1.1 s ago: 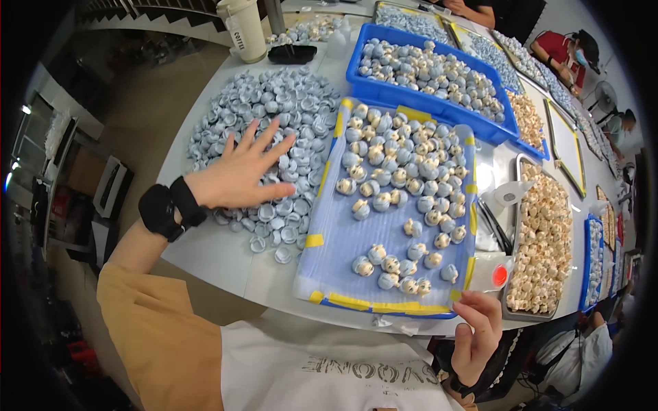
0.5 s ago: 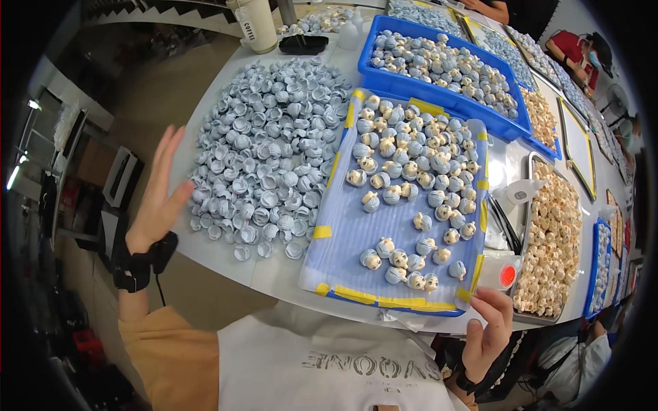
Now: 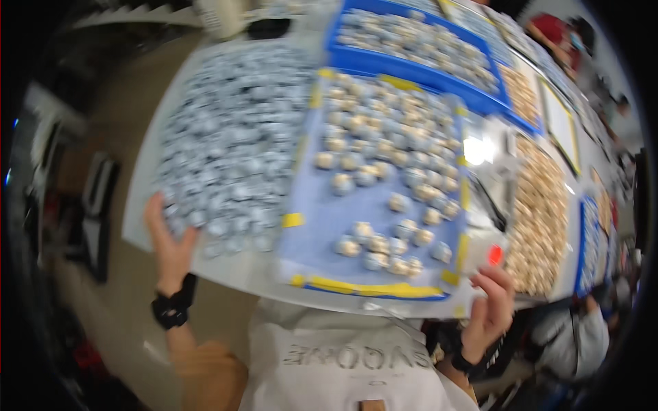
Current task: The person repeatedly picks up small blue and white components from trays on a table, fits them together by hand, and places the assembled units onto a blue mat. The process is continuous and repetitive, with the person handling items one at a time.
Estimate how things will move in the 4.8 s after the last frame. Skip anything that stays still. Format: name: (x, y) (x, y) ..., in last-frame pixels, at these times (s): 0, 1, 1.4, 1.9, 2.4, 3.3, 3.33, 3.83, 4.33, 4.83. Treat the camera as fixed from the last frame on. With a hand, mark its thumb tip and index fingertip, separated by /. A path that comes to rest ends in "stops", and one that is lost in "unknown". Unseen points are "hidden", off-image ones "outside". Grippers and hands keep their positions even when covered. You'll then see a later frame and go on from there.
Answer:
light blue doll hair shell: hidden hidden hidden (372, 293) (367, 296) (380, 295) (381, 295) (400, 301) (394, 310) (420, 272)
light blue doll hair shell: hidden (170, 234) (155, 243) (343, 295) (337, 306) (349, 290) (350, 290) (361, 307) (350, 320) (321, 297)
cream doll head: hidden hidden hidden (376, 320) (486, 302) (501, 259) (502, 259) (426, 310) (403, 307) (425, 277)
left hand: (189, 224)/(159, 195) (179, 223)/(169, 216) (166, 225)/(165, 226) (380, 310)/(383, 285) (370, 317)/(370, 282) (371, 312)/(372, 274) (372, 312)/(373, 274) (389, 322)/(384, 290) (381, 327)/(383, 299) (354, 325)/(338, 273)
right hand: (475, 294)/(477, 278) (538, 275)/(547, 268) (547, 277)/(553, 270) (372, 327)/(375, 317) (473, 323)/(493, 306) (498, 271)/(510, 259) (497, 271)/(510, 259) (410, 328)/(433, 305) (382, 335)/(407, 292) (404, 290)/(424, 260)

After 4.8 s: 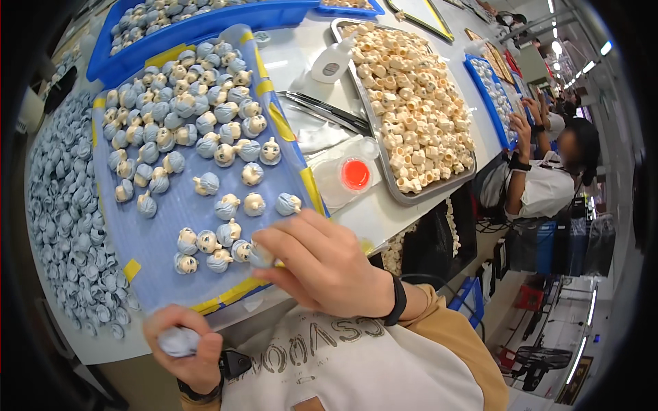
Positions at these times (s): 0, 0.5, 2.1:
light blue doll hair shell: (260, 256) (248, 219) hidden
light blue doll hair shell: (179, 341) (212, 335) (259, 325)
cream doll head: (269, 258) (257, 217) hidden
cream doll head: hidden (431, 154) (276, 323)
left hand: (230, 349)/(181, 306) (198, 349)/(217, 310) (274, 351)/(243, 309)
right hand: (265, 279)/(257, 239) (439, 158)/(441, 145) (281, 346)/(268, 312)

